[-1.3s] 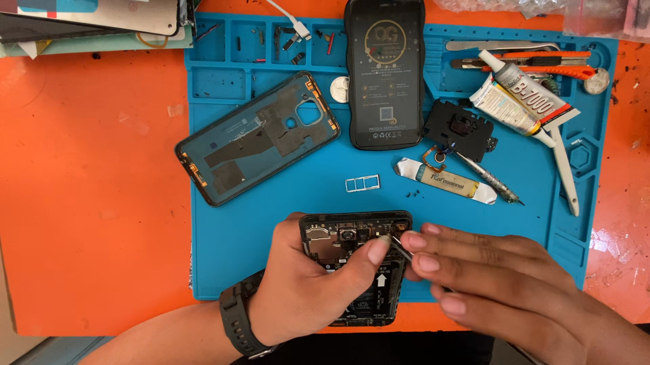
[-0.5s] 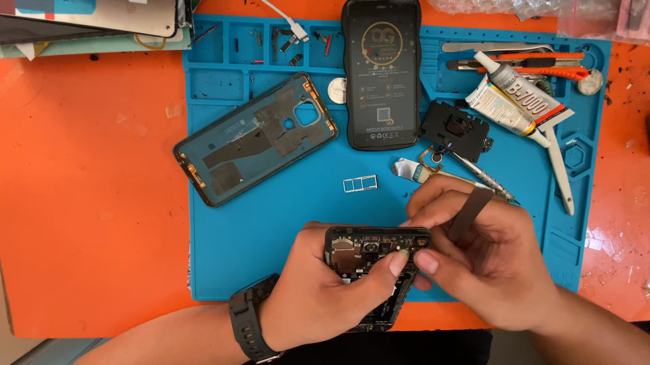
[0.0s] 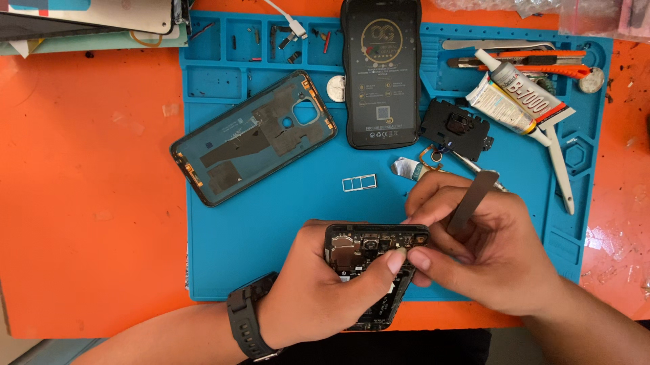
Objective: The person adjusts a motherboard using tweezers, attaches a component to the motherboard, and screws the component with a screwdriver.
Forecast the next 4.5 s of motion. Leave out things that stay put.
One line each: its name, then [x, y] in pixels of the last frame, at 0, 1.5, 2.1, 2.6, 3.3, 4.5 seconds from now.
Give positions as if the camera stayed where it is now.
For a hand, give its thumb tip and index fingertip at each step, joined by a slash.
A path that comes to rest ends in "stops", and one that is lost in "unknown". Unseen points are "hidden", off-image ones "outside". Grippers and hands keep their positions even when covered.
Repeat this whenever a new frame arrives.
opened smartphone with exposed motherboard: [372, 272] [351, 252] [334, 244] stops
metal tweezers: [460, 218] hidden [500, 248] [470, 244] [463, 249] [462, 248]
left hand: [400, 253]/[375, 284] [360, 286]/[415, 205] [358, 287]/[386, 243] [372, 300]/[383, 279] [365, 297]/[380, 272] [369, 295]/[379, 275]
right hand: [411, 251]/[413, 219] [476, 219]/[440, 237] [452, 263]/[453, 253] [424, 272]/[419, 261] stops

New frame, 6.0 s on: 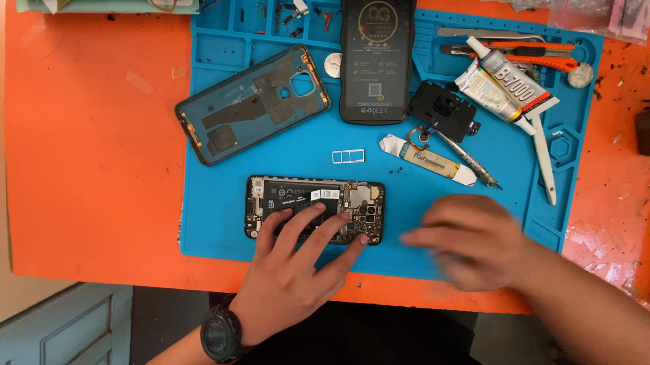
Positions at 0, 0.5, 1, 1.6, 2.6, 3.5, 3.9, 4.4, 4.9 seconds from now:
metal tweezers: hidden [400, 263] [390, 259] [396, 260] [387, 263] [385, 265] [391, 264] [400, 263] [396, 264]
right hand: [442, 236]/[404, 239] [387, 258]/[371, 236] [386, 254]/[371, 235] [387, 258]/[371, 236] [386, 253]/[369, 235] [391, 253]/[372, 237] [483, 237]/[439, 221] [395, 257]/[376, 235] [394, 257]/[374, 234]

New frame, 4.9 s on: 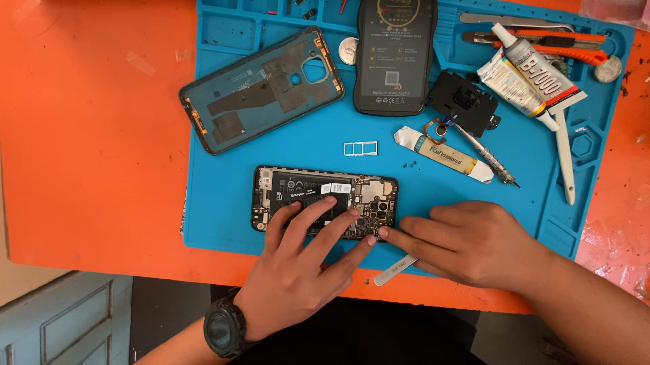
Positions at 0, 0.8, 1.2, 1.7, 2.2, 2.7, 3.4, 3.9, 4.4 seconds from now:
opened smartphone with exposed motherboard: [325, 203] [325, 203] [325, 203] [325, 203] [329, 204] [342, 190] [393, 163] [392, 166] [373, 161]
metal tweezers: [408, 262] [399, 261] [396, 261] [416, 250] [449, 170] [423, 204] hidden hidden hidden
left hand: [357, 261]/[371, 242] [360, 257]/[370, 238] [362, 262]/[370, 239] [356, 254]/[362, 237] [323, 245]/[326, 164] [352, 251]/[331, 170] [405, 194]/[392, 106] [404, 197]/[388, 108] [407, 196]/[402, 123]
right hand: [405, 254]/[386, 229] [401, 252]/[384, 230] [405, 247]/[386, 233] [423, 241]/[414, 227] [460, 178]/[457, 161] [421, 211]/[425, 197] [429, 201]/[476, 184] [438, 189]/[438, 184] [441, 198]/[433, 174]

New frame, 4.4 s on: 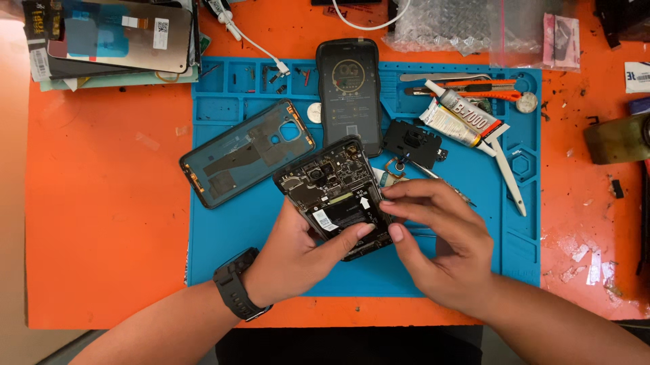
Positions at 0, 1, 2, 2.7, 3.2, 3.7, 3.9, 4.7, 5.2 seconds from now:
opened smartphone with exposed motherboard: [338, 201] [352, 214] [298, 180] [324, 198] [336, 207] [291, 172] [313, 186] stops
black plastic motherboard cover: [412, 143] [412, 143] [412, 143] [413, 146] [423, 156] [360, 228] stops
left hand: [364, 226]/[356, 168] [374, 239]/[373, 183] [292, 173]/[264, 124] [306, 182]/[310, 136] [307, 181]/[339, 163] [241, 149]/[305, 120] [268, 156]/[333, 138] [278, 163]/[328, 143] [277, 160]/[327, 140]
right hand: [393, 225]/[384, 206] [394, 249]/[391, 201] [445, 151]/[454, 136] [419, 167]/[423, 147] [429, 185]/[449, 149] [399, 200]/[400, 175] [399, 174]/[387, 150] [398, 171]/[400, 158] [398, 184]/[404, 166]

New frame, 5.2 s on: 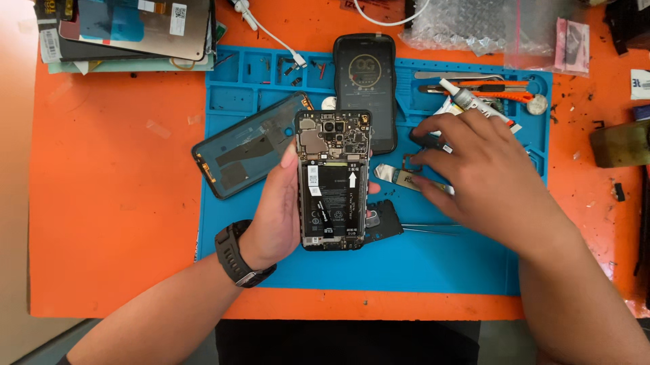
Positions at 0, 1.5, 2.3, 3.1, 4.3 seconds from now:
opened smartphone with exposed motherboard: [333, 180] [335, 179] [343, 189] [356, 201] [360, 204]
round fingerprint sensor with orange flex cable: [411, 162] [405, 161] [413, 153] [354, 180] [363, 190]
left hand: [297, 150]/[345, 132] [284, 154]/[342, 130] [327, 161]/[350, 135] [341, 176]/[358, 144] [353, 188]/[362, 148]
right hand: [411, 179]/[417, 162] [412, 158]/[416, 152] [426, 170]/[432, 170] [393, 181]/[426, 146] [371, 194]/[369, 154]

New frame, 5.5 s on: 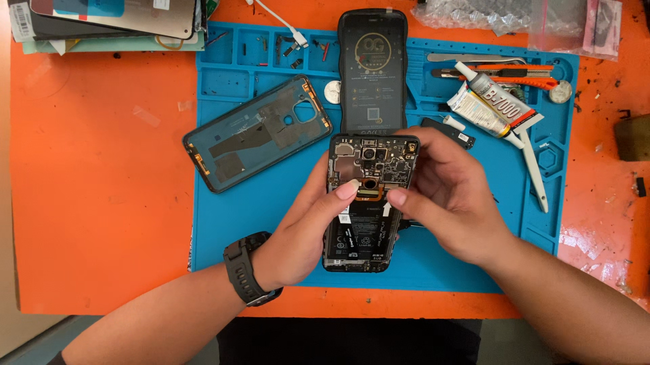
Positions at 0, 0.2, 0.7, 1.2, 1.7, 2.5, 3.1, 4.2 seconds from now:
opened smartphone with exposed motherboard: [366, 203] [372, 206] [380, 209] [356, 192] [323, 166] [358, 199] [353, 218] [353, 226]
black plastic motherboard cover: [403, 224] [403, 224] [403, 224] [403, 224] [392, 219] [452, 146] [446, 161] [435, 170]
round fingerprint sensor with orange flex cable: [369, 189] [375, 192] [377, 198] [356, 173] [319, 147] [363, 179] [358, 206] [356, 203]
left hand: [349, 183]/[365, 145] [354, 188]/[373, 146] [356, 202]/[379, 156] [335, 173]/[354, 136] [286, 139]/[324, 114] [341, 165]/[366, 137] [366, 183]/[366, 164] [343, 171]/[364, 162]
right hand: [390, 192]/[388, 146] [375, 199]/[379, 157] [375, 200]/[386, 159] [491, 148]/[509, 112] [385, 236]/[388, 199] [452, 159]/[485, 128] [452, 177]/[436, 176] [399, 171]/[448, 199]

